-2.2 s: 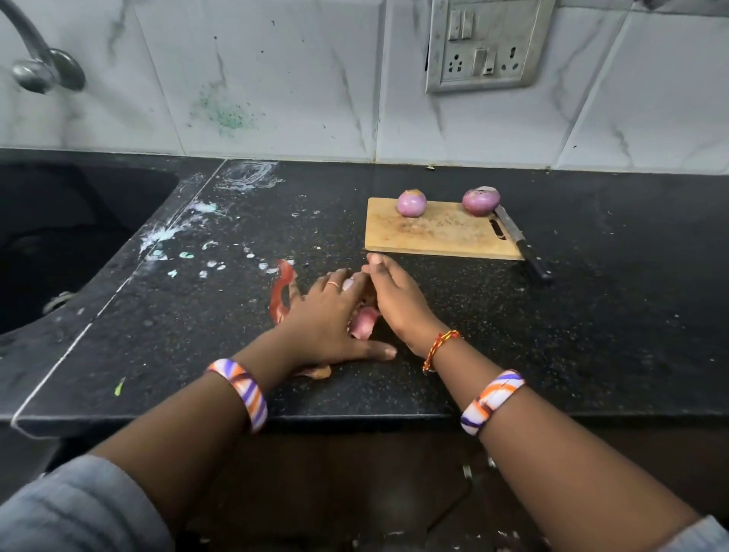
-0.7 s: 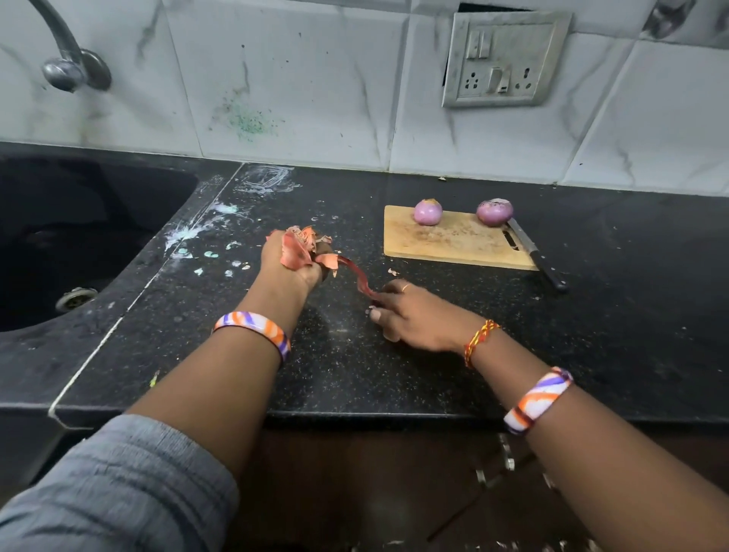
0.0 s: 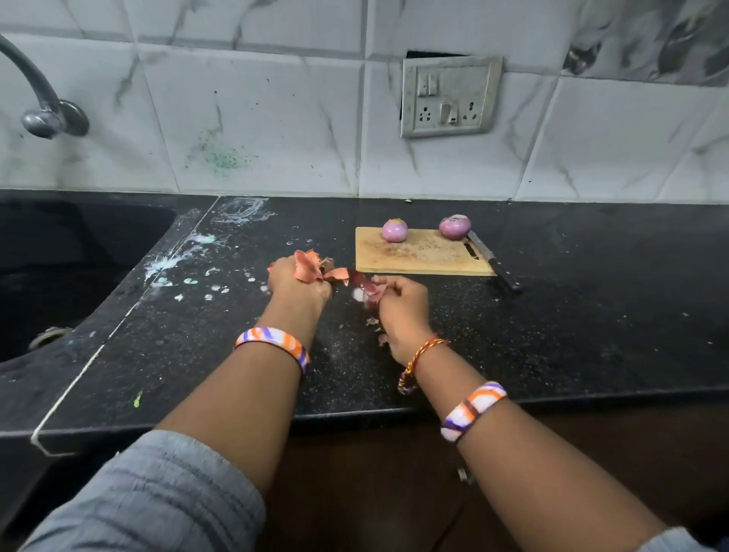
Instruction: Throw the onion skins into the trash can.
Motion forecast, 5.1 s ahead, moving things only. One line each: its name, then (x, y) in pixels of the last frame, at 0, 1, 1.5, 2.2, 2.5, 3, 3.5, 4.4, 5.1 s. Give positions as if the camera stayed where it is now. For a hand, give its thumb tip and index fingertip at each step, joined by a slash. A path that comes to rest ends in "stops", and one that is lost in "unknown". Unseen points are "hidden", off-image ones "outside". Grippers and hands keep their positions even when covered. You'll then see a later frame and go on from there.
bunch of onion skins: (312, 267) (389, 239) (394, 239) (378, 227) (372, 240) (355, 283) (306, 291) (328, 290) (291, 251)
left hand: (299, 264)/(301, 255) (383, 228)/(413, 232) (394, 222)/(414, 216) (390, 216)/(413, 223) (360, 216)/(409, 220) (349, 261)/(361, 261) (303, 276)/(314, 271) (331, 264)/(340, 271) (291, 234)/(290, 231)
right hand: (377, 291)/(366, 284) (397, 225)/(390, 229) (389, 225)/(392, 216) (381, 214)/(371, 217) (378, 210)/(368, 225) (360, 239)/(361, 230) (393, 345)/(377, 343) (353, 255)/(341, 251) (380, 269)/(374, 272)

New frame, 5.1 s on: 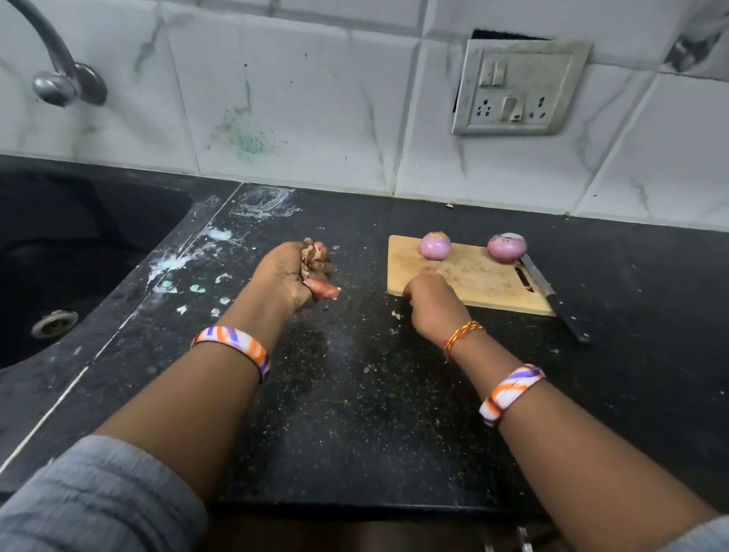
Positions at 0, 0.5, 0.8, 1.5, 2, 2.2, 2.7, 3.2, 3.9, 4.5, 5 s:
bunch of onion skins: (316, 269) (274, 264) (263, 288) (285, 367) outside outside outside outside outside outside outside
left hand: (318, 247)/(317, 246) (275, 242)/(279, 245) (271, 262)/(273, 265) (309, 319)/(312, 332) (298, 495)/(289, 504) outside outside (318, 518)/outside outside outside outside
right hand: (419, 298)/(410, 298) (356, 320)/(348, 317) (350, 273)/(337, 275) (389, 361)/(355, 368) (378, 435)/(360, 422) (333, 496)/(347, 461) (386, 457)/(367, 451) outside outside outside outside

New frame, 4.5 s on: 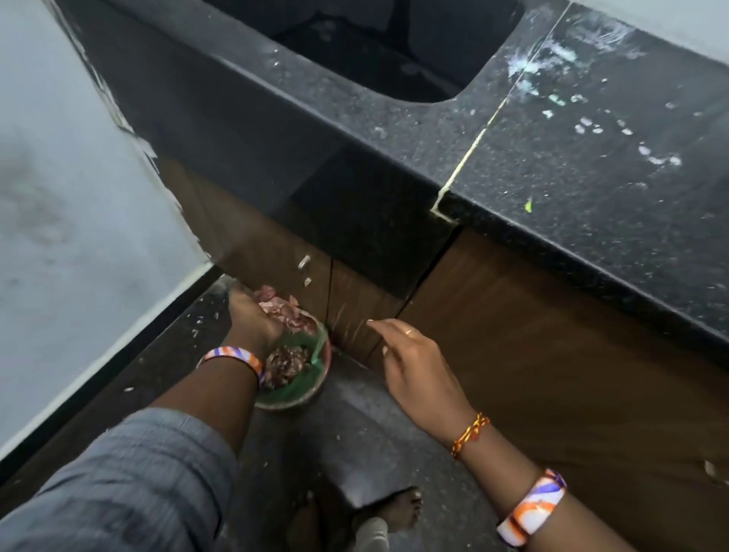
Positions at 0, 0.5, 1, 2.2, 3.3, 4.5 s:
bunch of onion skins: (284, 314) (272, 360) (272, 360) hidden hidden hidden
left hand: (247, 275)/(283, 267) (241, 287)/(239, 286) (264, 322)/(248, 290) (438, 367)/(439, 378) outside outside
right hand: (393, 349)/(367, 316) (348, 316)/(333, 302) (311, 326)/(302, 292) (464, 350)/(458, 374) outside outside

